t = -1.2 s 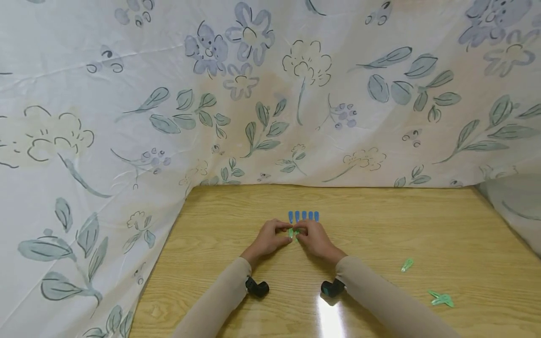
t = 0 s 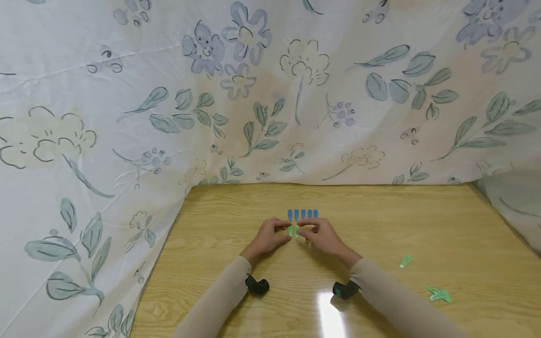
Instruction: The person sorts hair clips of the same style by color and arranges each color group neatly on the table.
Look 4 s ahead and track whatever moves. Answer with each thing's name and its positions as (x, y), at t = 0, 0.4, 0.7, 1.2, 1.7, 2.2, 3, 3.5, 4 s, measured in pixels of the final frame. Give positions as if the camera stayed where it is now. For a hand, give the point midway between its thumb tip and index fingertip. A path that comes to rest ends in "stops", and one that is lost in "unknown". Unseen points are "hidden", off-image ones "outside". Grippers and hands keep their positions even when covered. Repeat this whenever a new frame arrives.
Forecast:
right hand: (300, 229) (309, 234) (316, 239) (335, 243) (358, 244) (384, 247) (414, 260) (405, 260) (396, 260)

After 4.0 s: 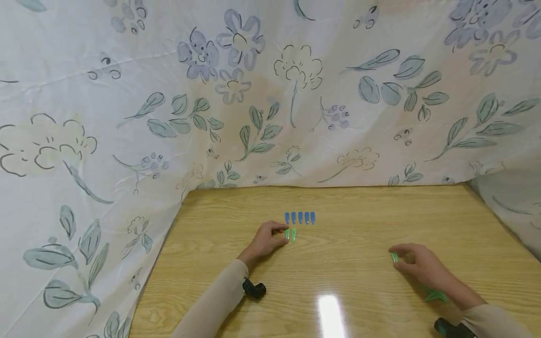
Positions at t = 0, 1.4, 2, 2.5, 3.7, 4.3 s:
green hair clip: (395, 257) (365, 245) (340, 239) (321, 237) (300, 233) (301, 234)
right hand: (393, 259) (367, 242) (342, 237) (323, 235) (303, 233) (304, 236)

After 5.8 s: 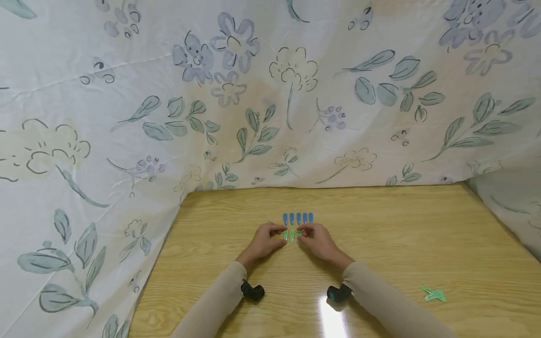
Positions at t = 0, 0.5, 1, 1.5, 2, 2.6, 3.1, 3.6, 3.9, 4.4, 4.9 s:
green hair clip: (433, 296) (433, 296) (433, 296) (433, 296) (433, 296) (433, 296) (433, 296) (432, 299) (432, 296) (431, 284) (431, 265)
right hand: (299, 235) (304, 232) (316, 235) (335, 236) (363, 237) (400, 247) (430, 280) (440, 298) (439, 294) (442, 286) (442, 264)

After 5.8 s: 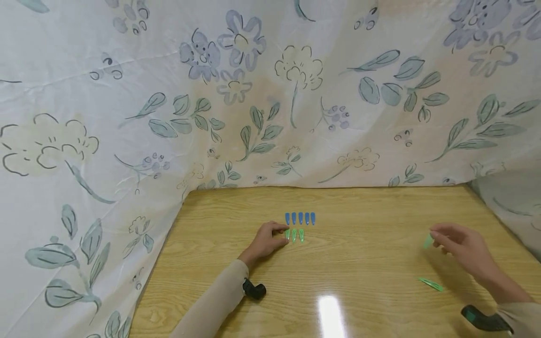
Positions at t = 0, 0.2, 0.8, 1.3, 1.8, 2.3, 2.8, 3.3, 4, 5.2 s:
green hair clip: (429, 241) (424, 237) (394, 240) (373, 241) (354, 237) (338, 238) (323, 237) (313, 235) (309, 235) (308, 235)
right hand: (434, 233) (427, 229) (395, 231) (375, 235) (357, 232) (339, 233) (324, 234) (313, 232) stops

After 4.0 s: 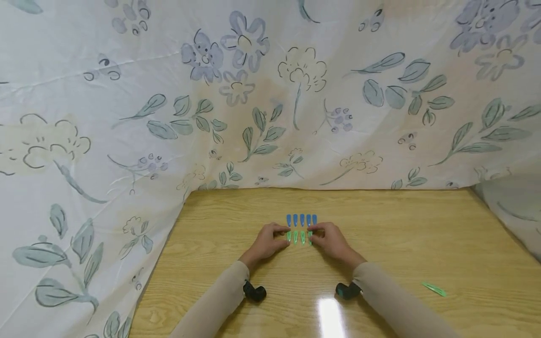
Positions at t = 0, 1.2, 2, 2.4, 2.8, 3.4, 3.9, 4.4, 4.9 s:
right hand: (310, 235) (311, 235) (324, 238) (343, 245) (372, 247) (415, 268) (439, 285) (444, 295) (446, 289)

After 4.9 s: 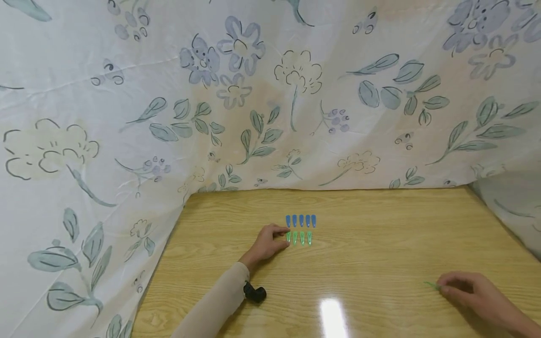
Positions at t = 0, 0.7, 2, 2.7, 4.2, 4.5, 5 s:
green hair clip: (434, 284) (419, 270) (401, 246) (373, 237) (320, 235) (316, 235) (315, 235)
right hand: (444, 289) (427, 264) (405, 241) (375, 232) (320, 231) (317, 233) (316, 234)

